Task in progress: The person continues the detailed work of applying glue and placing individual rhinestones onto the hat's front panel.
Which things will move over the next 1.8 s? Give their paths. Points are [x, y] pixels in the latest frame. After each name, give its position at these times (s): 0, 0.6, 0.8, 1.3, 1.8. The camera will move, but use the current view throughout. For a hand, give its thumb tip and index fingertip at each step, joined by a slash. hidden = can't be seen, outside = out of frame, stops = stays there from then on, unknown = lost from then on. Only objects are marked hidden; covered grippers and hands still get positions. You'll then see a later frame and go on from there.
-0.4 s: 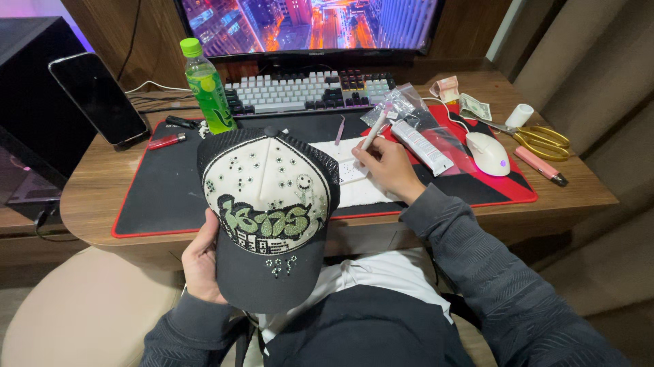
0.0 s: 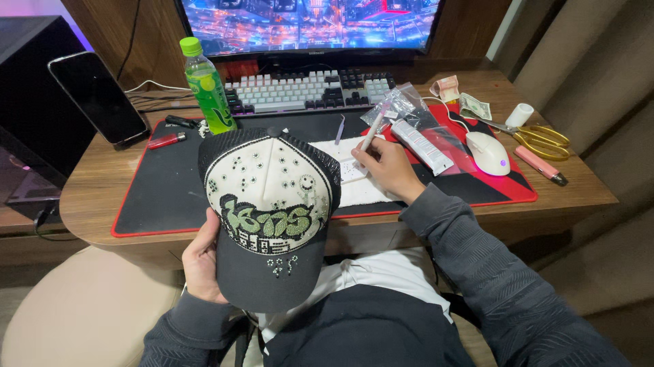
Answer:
black and white trucker cap: [270, 217] [271, 217] [271, 216] [289, 231] [295, 236]
white rhinestone picker pen: [374, 131] [372, 132] [375, 128] [415, 114] [400, 139]
left hand: [212, 213]/[230, 198] [213, 213]/[232, 198] [213, 212]/[232, 198] [230, 222]/[245, 207] [239, 228]/[257, 207]
right hand: [354, 152]/[355, 154] [354, 153]/[354, 155] [354, 152]/[355, 154] [369, 140]/[364, 152] [351, 172]/[349, 175]

